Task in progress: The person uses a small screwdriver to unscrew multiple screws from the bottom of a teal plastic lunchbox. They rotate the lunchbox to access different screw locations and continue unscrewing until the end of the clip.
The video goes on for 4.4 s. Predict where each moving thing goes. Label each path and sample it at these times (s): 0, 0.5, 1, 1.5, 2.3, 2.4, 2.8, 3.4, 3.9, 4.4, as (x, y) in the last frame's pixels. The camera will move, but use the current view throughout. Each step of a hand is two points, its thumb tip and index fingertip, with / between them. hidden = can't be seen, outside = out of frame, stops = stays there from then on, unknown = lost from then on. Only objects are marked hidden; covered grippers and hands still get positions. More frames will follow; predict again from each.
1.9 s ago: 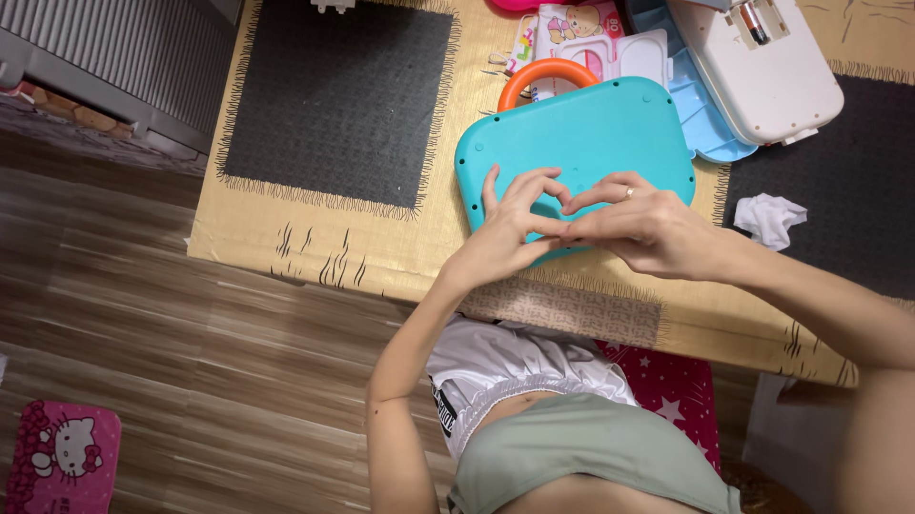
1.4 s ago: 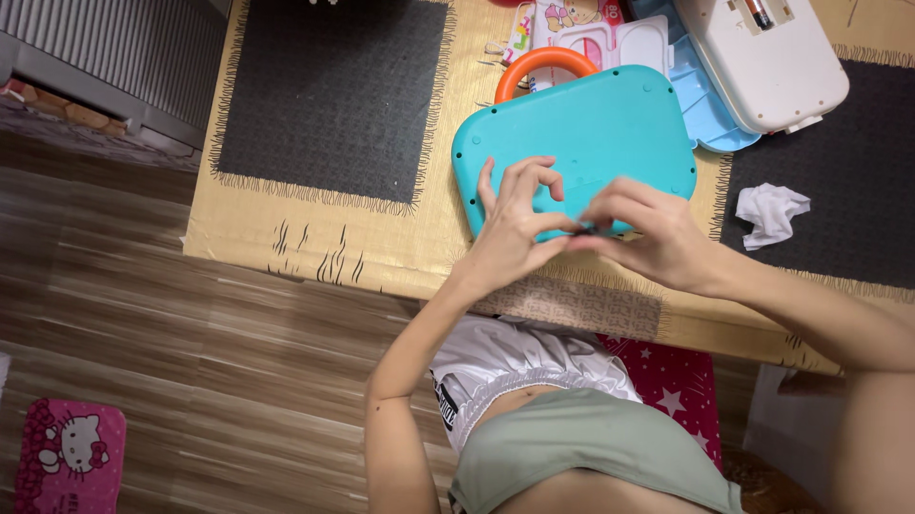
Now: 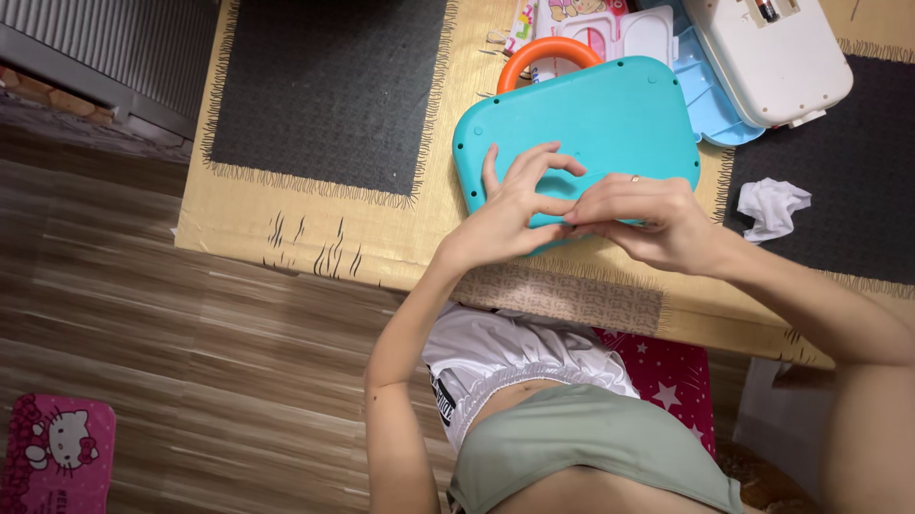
small black screwdriver: (587, 220) (585, 219) (582, 214) (583, 220) (591, 217) (591, 217) (582, 229) (595, 238) (594, 231) (589, 230)
left hand: (566, 239)/(578, 225) (577, 239)/(567, 226) (576, 233)/(575, 220) (575, 236)/(576, 215) (577, 239)/(579, 225) (579, 238)/(579, 225) (565, 217)/(577, 159) (547, 267)/(577, 193) (547, 265)/(577, 191) (560, 269)/(578, 200)
right hand: (589, 229)/(579, 218) (586, 236)/(592, 201) (591, 227)/(591, 195) (594, 224)/(590, 208) (597, 237)/(590, 198) (595, 231)/(599, 202) (599, 231)/(588, 216) (608, 246)/(610, 228) (605, 238)/(608, 217) (596, 237)/(601, 216)

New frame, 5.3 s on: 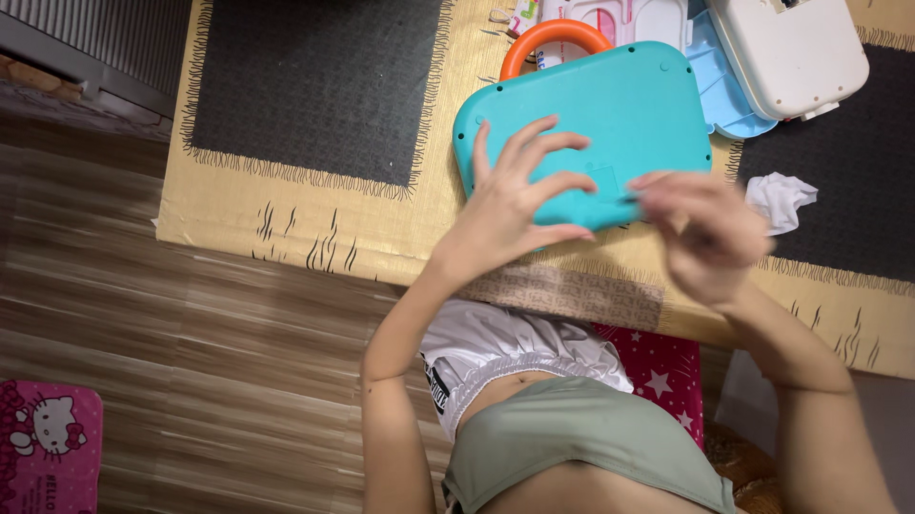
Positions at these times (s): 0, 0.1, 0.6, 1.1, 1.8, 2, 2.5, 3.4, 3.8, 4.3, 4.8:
teal plastic case with orange handle: (582, 137) (582, 137) (615, 93) (535, 133) outside outside outside (569, 154) (563, 165) (574, 185) (575, 174)
small black screwdriver: (632, 197) (701, 169) hidden hidden hidden hidden hidden hidden (741, 186) (707, 229) (687, 242)
left hand: (585, 241)/(584, 196) (566, 243)/(560, 164) (509, 155)/(449, 98) (513, 62)/(532, 46) (509, 100)/(539, 71) (551, 78)/(563, 49) (726, 54)/(724, 39) (483, 154)/(454, 109) (482, 159)/(443, 128) (555, 276)/(581, 191) (546, 229)/(578, 187)
right hand: (649, 203)/(650, 200) (741, 154)/(720, 137) (721, 109)/(720, 69) (603, 217)/(653, 160) (826, 16)/outside outside outside (666, 172)/(662, 152) (759, 160)/(782, 122) (713, 215)/(738, 207) (674, 236)/(697, 221)

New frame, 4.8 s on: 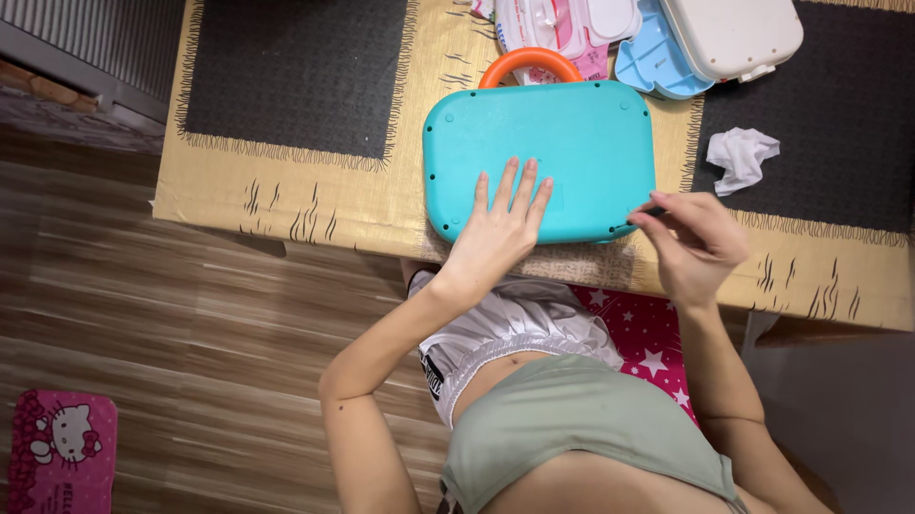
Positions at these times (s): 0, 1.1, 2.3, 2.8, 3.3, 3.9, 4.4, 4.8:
small black screwdriver: (646, 216) (636, 223) (637, 211) (628, 216) (632, 212) stops
left hand: (521, 218)/(545, 176) (597, 214)/(612, 187) (621, 226)/(622, 217) (619, 229)/(613, 214) (616, 228)/(619, 218) (628, 232)/(611, 217) (612, 227)/(615, 215) (620, 228)/(611, 217)
right hand: (636, 213)/(652, 195) (625, 225)/(644, 208) (635, 216)/(650, 207) (637, 220)/(644, 211) (634, 224)/(648, 198) (641, 219)/(634, 206) (639, 220)/(628, 192) (635, 217)/(640, 208)

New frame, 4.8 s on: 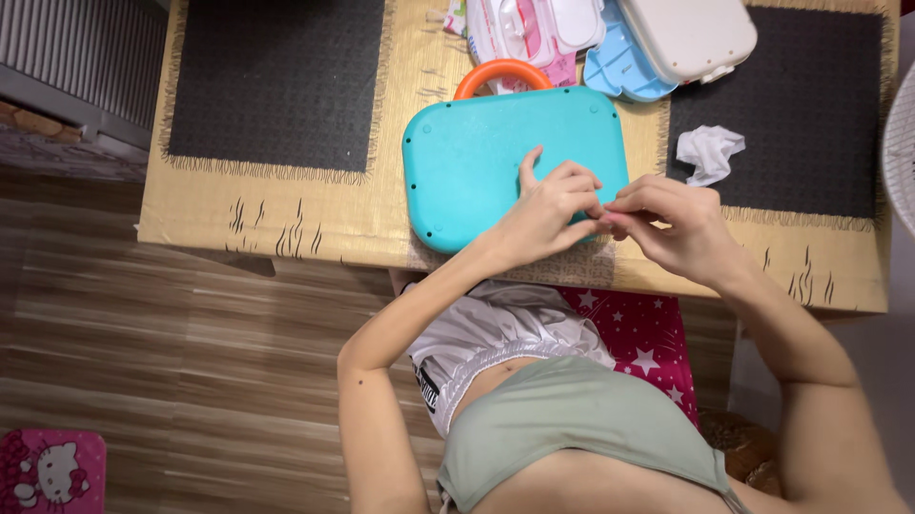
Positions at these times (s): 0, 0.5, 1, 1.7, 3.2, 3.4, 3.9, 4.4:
right hand: (611, 219)/(614, 210) (611, 229)/(627, 206) (616, 237)/(619, 220) (612, 231)/(629, 220) (648, 228)/(606, 209) (615, 238)/(627, 206) (630, 238)/(607, 219) (617, 242)/(621, 207)

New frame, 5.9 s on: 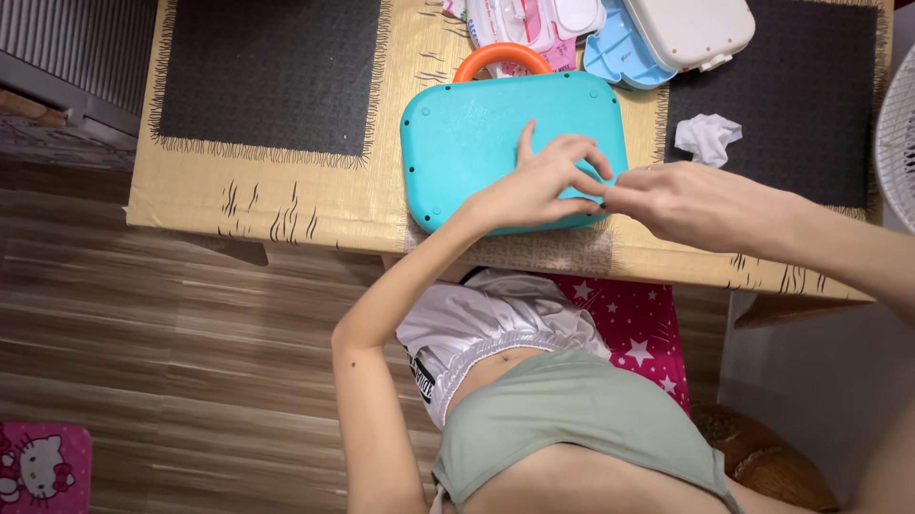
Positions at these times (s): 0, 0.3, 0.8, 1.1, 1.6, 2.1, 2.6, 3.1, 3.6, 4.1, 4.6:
small black screwdriver: (605, 206) (608, 209) (607, 206) (614, 207) (605, 204) (605, 203) (623, 195) (619, 193) (613, 192) (614, 192) (642, 156)
left hand: (591, 216)/(600, 206) (597, 223)/(592, 210) (593, 222)/(600, 210) (598, 223)/(594, 206) (594, 223)/(603, 208) (595, 223)/(589, 198) (601, 216)/(593, 205) (599, 214)/(594, 202) (599, 216)/(595, 201) (602, 218)/(603, 202) (579, 247)/(597, 157)
right hand: (641, 218)/(610, 202) (641, 224)/(611, 201) (631, 219)/(612, 202) (623, 227)/(616, 192) (632, 216)/(616, 203) (618, 220)/(628, 205) (616, 213)/(629, 194) (612, 213)/(625, 184) (618, 208)/(605, 167) (616, 209)/(607, 173) (659, 148)/(658, 131)

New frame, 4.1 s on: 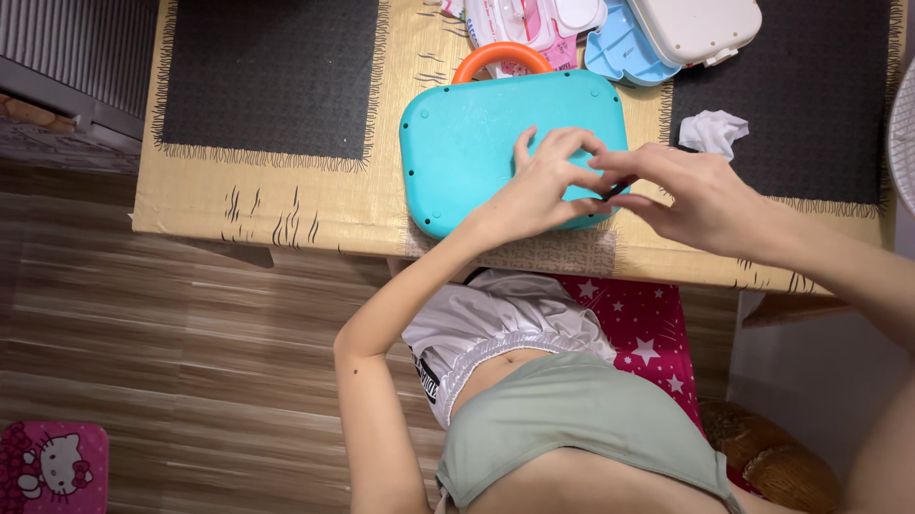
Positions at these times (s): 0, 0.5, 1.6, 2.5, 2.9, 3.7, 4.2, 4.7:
teal plastic case with orange handle: (513, 150) (521, 148) (511, 167) (510, 165) (509, 168) (532, 101) (484, 44) outside
small black screwdriver: (615, 190) (643, 154) (606, 215) (601, 212) (598, 214) hidden hidden hidden
left hand: (603, 216)/(604, 200) (579, 246)/(598, 155) (531, 245)/(574, 182) (533, 255)/(573, 181) (533, 255)/(572, 182) (537, 183)/(536, 141) (529, 63)/(563, 46) (597, 57)/(622, 34)
right hand: (616, 208)/(607, 172) (660, 146)/(658, 128) (599, 224)/(620, 201) (602, 221)/(616, 196) (602, 222)/(615, 201) (617, 119)/(624, 88) (564, 138)/(610, 61) outside

